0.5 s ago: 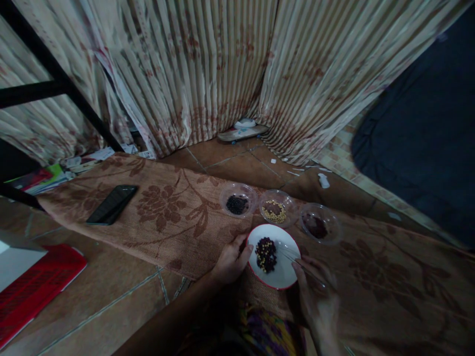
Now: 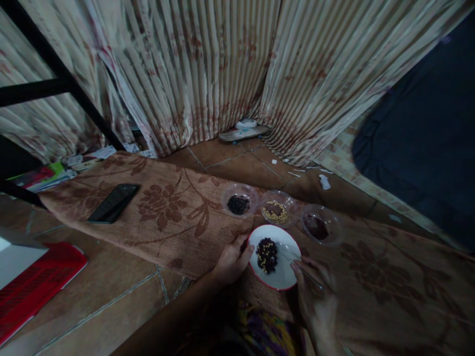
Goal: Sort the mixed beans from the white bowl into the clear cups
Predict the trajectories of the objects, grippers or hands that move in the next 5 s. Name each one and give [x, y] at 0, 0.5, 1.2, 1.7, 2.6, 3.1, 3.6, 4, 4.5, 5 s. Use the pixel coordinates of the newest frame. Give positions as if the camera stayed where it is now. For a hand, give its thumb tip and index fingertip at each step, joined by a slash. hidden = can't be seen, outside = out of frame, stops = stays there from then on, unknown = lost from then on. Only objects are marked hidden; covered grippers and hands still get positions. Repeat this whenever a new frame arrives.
small clear plastic spoon: [299, 265] [307, 265] [323, 273] [296, 280] [306, 273] [304, 263] [304, 266] [297, 261] [294, 260] [313, 254]
right hand: [294, 269]/[294, 264] [305, 269]/[303, 264] [313, 268]/[313, 264] [285, 284]/[282, 276] [296, 270]/[293, 267] [296, 262]/[291, 258] [305, 270]/[302, 266] [294, 262]/[290, 257] [290, 259]/[287, 255] [302, 250]/[298, 244]

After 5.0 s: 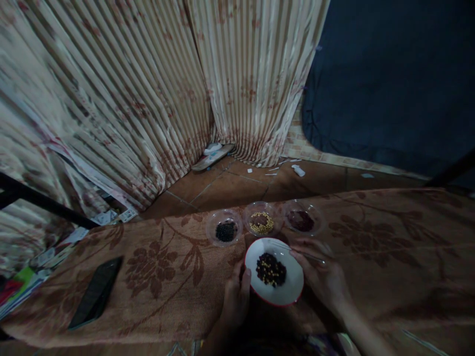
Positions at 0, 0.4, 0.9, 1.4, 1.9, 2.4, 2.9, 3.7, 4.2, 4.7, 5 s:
small clear plastic spoon: [304, 253] [301, 237] [308, 267] [300, 267] [300, 269] [332, 247] [334, 246] [298, 265] [296, 266] [295, 262] [312, 260]
right hand: [294, 253]/[289, 249] [290, 239]/[288, 234] [308, 272]/[304, 267] [296, 271]/[294, 268] [298, 273]/[294, 268] [319, 248]/[316, 244] [323, 248]/[321, 243] [295, 270]/[292, 265] [294, 270]/[292, 265] [294, 270]/[292, 265] [306, 259]/[302, 254]

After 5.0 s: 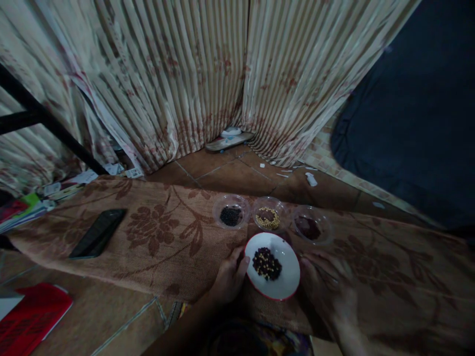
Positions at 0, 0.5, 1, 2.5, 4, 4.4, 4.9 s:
small clear plastic spoon: [315, 266] [341, 257] [298, 267] [354, 250] [301, 269] stops
right hand: [308, 263]/[305, 257] [329, 255]/[326, 250] [295, 271]/[293, 266] [344, 247]/[343, 245] [297, 273]/[294, 269] stops

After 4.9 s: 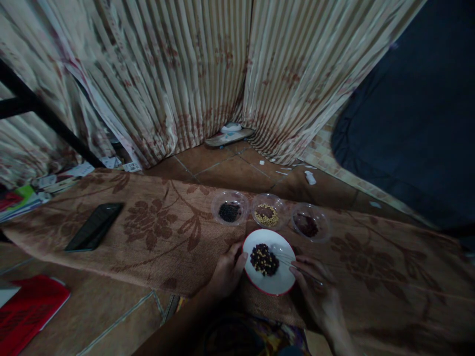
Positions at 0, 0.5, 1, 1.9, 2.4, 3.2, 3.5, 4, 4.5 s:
small clear plastic spoon: [297, 267] [296, 266] [295, 266] [281, 222] [315, 253] [294, 261] [293, 262] [325, 255] [344, 249]
right hand: [294, 271]/[291, 267] [294, 271]/[291, 267] [294, 272]/[290, 266] [273, 225]/[270, 222] [303, 253]/[302, 250] [289, 265]/[287, 260] [290, 265]/[288, 260] [312, 255]/[309, 252] [336, 247]/[333, 246]

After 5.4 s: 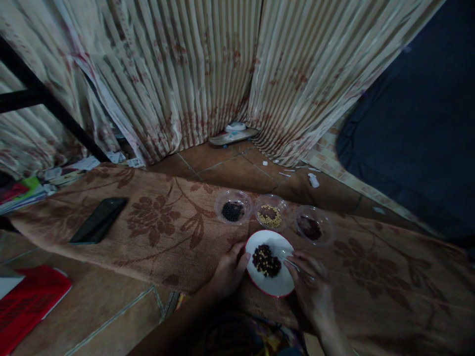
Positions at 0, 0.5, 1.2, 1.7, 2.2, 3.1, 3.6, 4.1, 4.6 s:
small clear plastic spoon: [292, 264] [292, 264] [290, 266] [290, 266] [345, 258] [292, 263] [288, 263] stops
right hand: [289, 265]/[287, 261] [288, 265]/[286, 260] [286, 266]/[284, 262] [287, 266]/[285, 262] [329, 254]/[328, 249] [288, 265]/[286, 261] [285, 263]/[282, 258] stops

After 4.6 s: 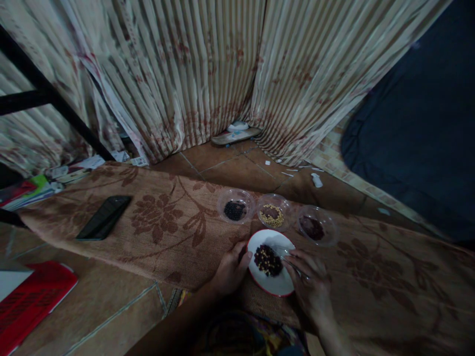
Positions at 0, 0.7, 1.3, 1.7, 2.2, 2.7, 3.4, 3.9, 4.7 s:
small clear plastic spoon: [289, 263] [291, 264] [362, 254] [340, 259] [334, 267] [331, 258] [331, 257] [338, 265] [298, 268]
right hand: [286, 264]/[284, 259] [287, 265]/[285, 261] [352, 249]/[353, 248] [329, 257]/[327, 255] [326, 264]/[326, 261] [324, 257]/[324, 254] [325, 257]/[324, 256] [329, 262]/[328, 260] [293, 271]/[291, 265]

